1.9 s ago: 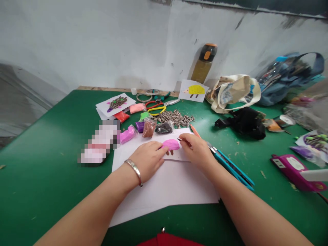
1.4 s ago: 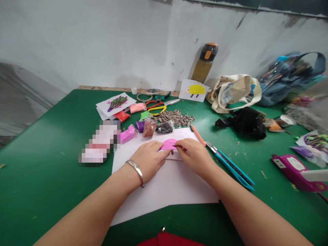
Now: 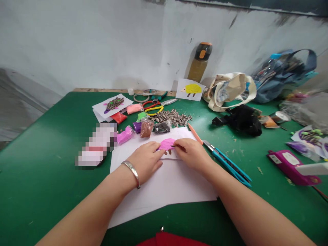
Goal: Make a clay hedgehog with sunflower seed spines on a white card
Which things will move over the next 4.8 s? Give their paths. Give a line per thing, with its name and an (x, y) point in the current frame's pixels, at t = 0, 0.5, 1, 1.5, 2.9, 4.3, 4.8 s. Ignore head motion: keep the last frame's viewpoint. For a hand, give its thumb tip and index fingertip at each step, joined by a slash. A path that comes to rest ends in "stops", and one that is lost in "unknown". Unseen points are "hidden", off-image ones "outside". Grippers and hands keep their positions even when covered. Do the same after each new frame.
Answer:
sunflower seed: (173, 146) (173, 146) (172, 146) (169, 152) (167, 154) (166, 155) (164, 153)
left hand: (161, 162)/(165, 155) (161, 162)/(166, 156) (162, 165)/(165, 157) (161, 166)/(164, 158) (161, 167)/(164, 156) (160, 168)/(162, 159) (160, 166)/(160, 160)
right hand: (178, 147)/(173, 149) (178, 147)/(173, 148) (178, 147)/(174, 148) (172, 152)/(173, 157) (171, 156)/(174, 161) (170, 156)/(173, 162) (168, 156)/(170, 162)

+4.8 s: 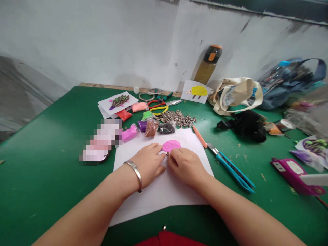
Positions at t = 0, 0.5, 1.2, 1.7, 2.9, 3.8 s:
sunflower seed: (168, 154) (168, 153) (171, 153) (170, 154) (172, 154) (179, 148)
left hand: (164, 166)/(164, 160) (164, 167)/(164, 160) (164, 168)/(165, 158) (163, 167)/(166, 157) (164, 168)/(167, 157) (165, 167)/(172, 154)
right hand: (173, 157)/(174, 163) (173, 155)/(175, 161) (175, 154)/(177, 160) (175, 156)/(177, 162) (176, 157)/(179, 163) (184, 150)/(187, 156)

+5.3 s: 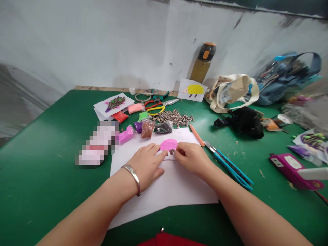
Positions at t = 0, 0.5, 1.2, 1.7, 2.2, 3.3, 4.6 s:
sunflower seed: (174, 150) (173, 151) (181, 141) (180, 141) hidden hidden hidden
left hand: (162, 169)/(168, 153) (161, 170)/(167, 153) (159, 159)/(161, 152) (159, 156)/(161, 150) (159, 156)/(162, 149) (158, 157)/(159, 151) (157, 157)/(158, 152)
right hand: (177, 151)/(181, 156) (177, 152)/(181, 158) (185, 143)/(187, 149) (184, 144)/(186, 149) (179, 151)/(166, 148) (177, 149)/(163, 143) (168, 150)/(159, 147)

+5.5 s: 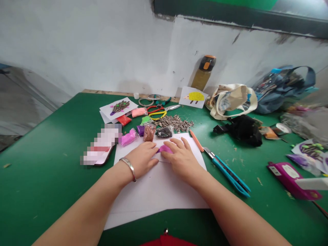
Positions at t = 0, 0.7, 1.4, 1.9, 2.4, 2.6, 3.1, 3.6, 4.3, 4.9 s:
right hand: (172, 157)/(162, 154) (174, 153)/(163, 148) (186, 152)/(172, 145) (191, 153)/(174, 150) (191, 157)/(178, 158) (191, 156)/(178, 159) (179, 152)/(177, 150) (179, 150)/(180, 150) (178, 148)/(182, 151) (187, 148)/(176, 148)

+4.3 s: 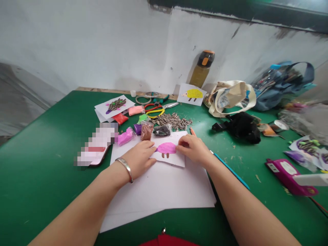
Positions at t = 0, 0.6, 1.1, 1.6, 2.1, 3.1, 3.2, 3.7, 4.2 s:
right hand: (176, 146)/(180, 149) (186, 147)/(174, 147) (183, 149)/(170, 144) (183, 149)/(171, 146) (185, 150)/(172, 147) (187, 152)/(175, 154) (187, 153)/(175, 154) (184, 148)/(176, 151) (178, 147)/(177, 152)

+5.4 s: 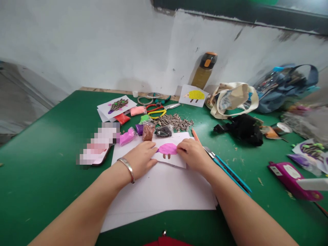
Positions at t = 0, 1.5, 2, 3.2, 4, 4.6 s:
left hand: (157, 159)/(158, 154) (157, 159)/(159, 154) (157, 160)/(159, 154) (157, 159)/(158, 155) (157, 160)/(162, 148) (158, 160)/(162, 150)
right hand: (180, 148)/(178, 153) (184, 153)/(177, 156) (185, 154)/(178, 158) (183, 150)/(171, 147) (187, 151)/(173, 147) (187, 157)/(177, 157)

